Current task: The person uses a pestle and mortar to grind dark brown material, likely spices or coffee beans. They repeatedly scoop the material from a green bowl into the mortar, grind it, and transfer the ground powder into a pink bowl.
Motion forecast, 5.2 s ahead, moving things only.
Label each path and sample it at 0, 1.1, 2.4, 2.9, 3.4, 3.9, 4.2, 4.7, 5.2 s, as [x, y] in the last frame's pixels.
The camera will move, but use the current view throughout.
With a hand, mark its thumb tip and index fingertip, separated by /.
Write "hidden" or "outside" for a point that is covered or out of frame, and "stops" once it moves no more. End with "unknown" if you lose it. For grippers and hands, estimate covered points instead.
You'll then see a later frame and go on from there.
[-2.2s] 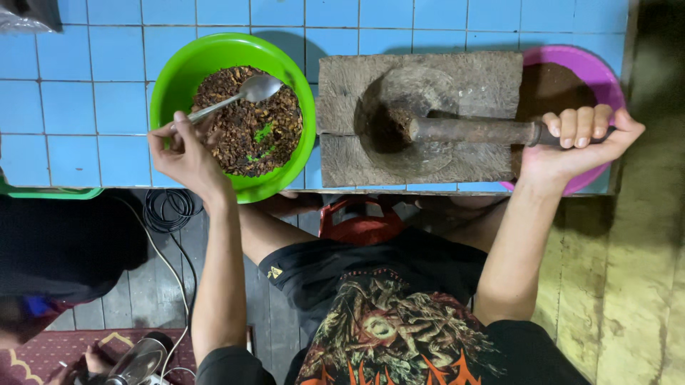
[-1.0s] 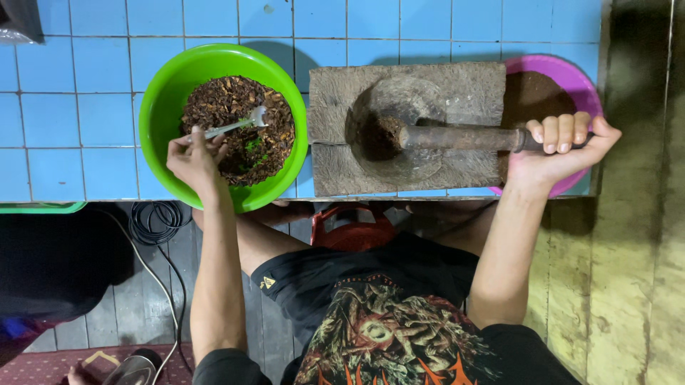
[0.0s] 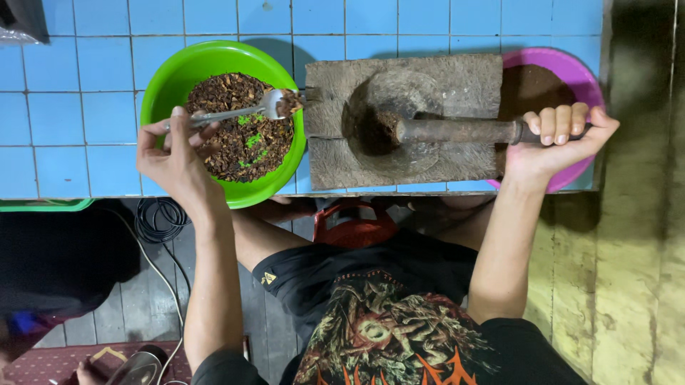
metal spoon: [233, 113] [347, 117] [230, 128] [229, 113] [349, 120] [345, 118] [333, 116] [327, 111] [329, 112]
long pestle: [488, 130] [490, 133] [489, 133] [489, 133] [489, 132] [490, 134] [462, 134] [442, 126] [458, 122]
left hand: [176, 110]/[178, 129] [318, 116]/[312, 135] [188, 131]/[191, 143] [171, 114]/[173, 133] [330, 119]/[319, 138] [310, 118]/[304, 136] [299, 118]/[297, 138] [296, 117]/[295, 137] [298, 113]/[302, 126]
right hand: [593, 110]/[574, 133] [595, 113]/[575, 135] [594, 112]/[575, 135] [593, 112]/[574, 135] [595, 113]/[575, 134] [604, 114]/[579, 140] [527, 102]/[514, 134] [498, 96]/[477, 125] [530, 89]/[519, 122]

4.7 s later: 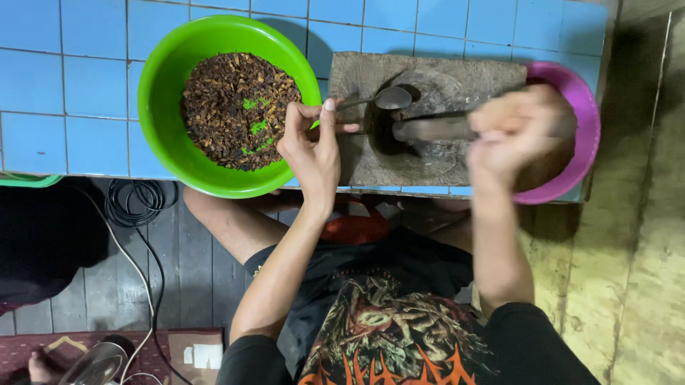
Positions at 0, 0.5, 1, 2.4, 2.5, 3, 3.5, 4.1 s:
long pestle: [471, 127] [486, 125] [463, 122] [463, 119] [481, 116] [454, 124] [455, 127] [470, 129]
left hand: [328, 104]/[323, 125] [330, 100]/[331, 115] stops
right hand: [533, 103]/[507, 130] [565, 99]/[549, 130] [517, 91]/[506, 120] [496, 89]/[498, 119] [521, 90]/[520, 125] [480, 96]/[481, 128] [476, 98]/[480, 132] [528, 104]/[512, 134]

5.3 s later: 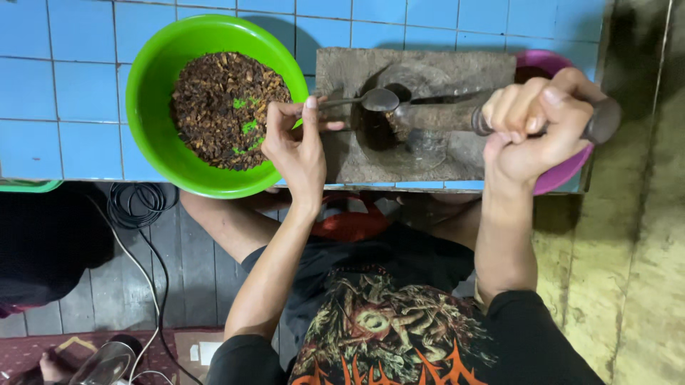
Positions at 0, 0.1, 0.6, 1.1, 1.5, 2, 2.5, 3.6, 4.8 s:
long pestle: [487, 119] [468, 116] [468, 109] [441, 120] [457, 120] [477, 113] [444, 119] [443, 136] [489, 120]
right hand: [552, 90]/[535, 124] [520, 91]/[510, 120] [512, 77]/[508, 115] [467, 86]/[468, 117] [492, 92]/[489, 124] [523, 88]/[517, 122] [463, 88]/[466, 120] [463, 119]/[469, 149] [566, 105]/[531, 144]

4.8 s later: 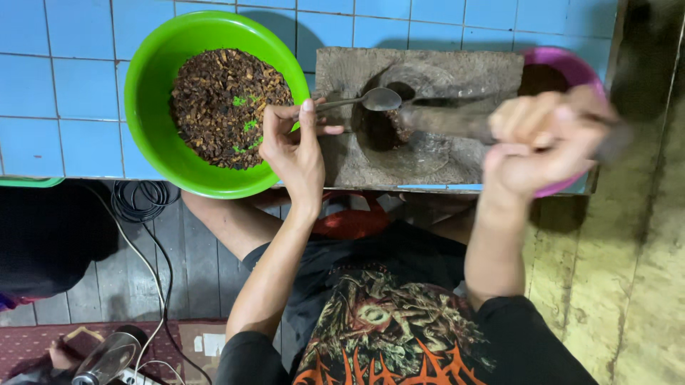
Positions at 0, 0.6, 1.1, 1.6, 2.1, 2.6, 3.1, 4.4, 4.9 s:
long pestle: [495, 126] [490, 134] [474, 119] [450, 125] [443, 125] [488, 139] [453, 131] [447, 132] [442, 138]
right hand: [575, 113]/[537, 152] [555, 114]/[542, 147] [523, 96]/[509, 127] [483, 96]/[479, 124] [465, 99]/[463, 124] [572, 110]/[544, 149] [488, 94]/[486, 125] [480, 101]/[475, 133] [476, 123]/[471, 145]

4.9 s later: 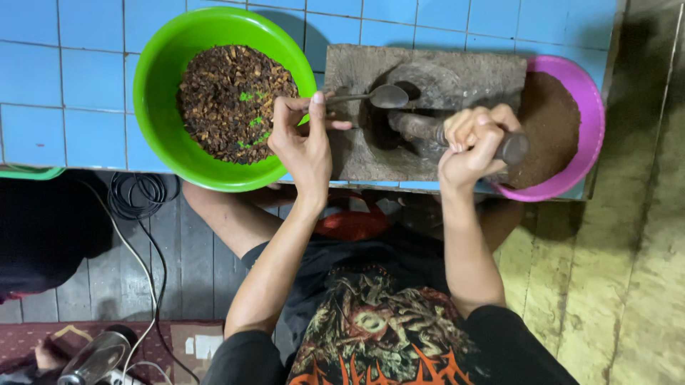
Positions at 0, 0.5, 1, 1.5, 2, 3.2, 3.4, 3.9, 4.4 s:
long pestle: [447, 133] [482, 125] [464, 125] [455, 124] [451, 125] [490, 133] [461, 127] [517, 125] [482, 121]
right hand: [481, 118]/[476, 140] [528, 111]/[522, 136] [508, 100]/[507, 124] [492, 90]/[491, 120] [487, 98]/[480, 128] [569, 114]/[539, 151] [508, 104]/[498, 128] [621, 107]/[595, 134] [561, 95]/[540, 123]

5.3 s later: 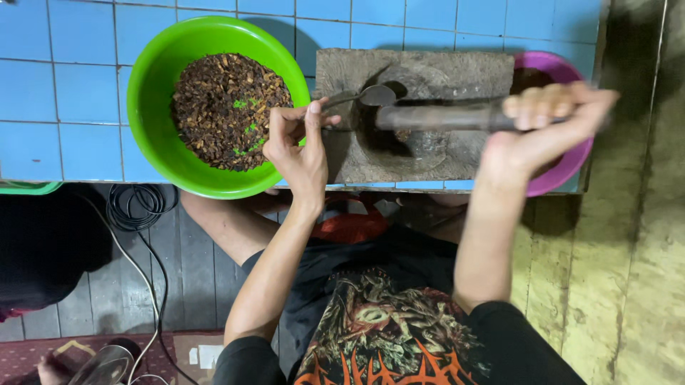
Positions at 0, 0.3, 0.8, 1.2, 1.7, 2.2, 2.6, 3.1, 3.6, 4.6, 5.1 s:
long pestle: [482, 117] [459, 123] [476, 126] [449, 125] [486, 123] [452, 120] [437, 121] [476, 126] [445, 110] [495, 113] [449, 113]
right hand: [600, 94]/[556, 118] [540, 94]/[525, 122] [547, 95]/[533, 121] [488, 97]/[484, 125] [558, 96]/[543, 128] [496, 83]/[495, 113] [458, 89]/[460, 118] [542, 98]/[524, 125] [476, 93]/[490, 84] [608, 133]/[561, 81] [479, 74]/[480, 105]

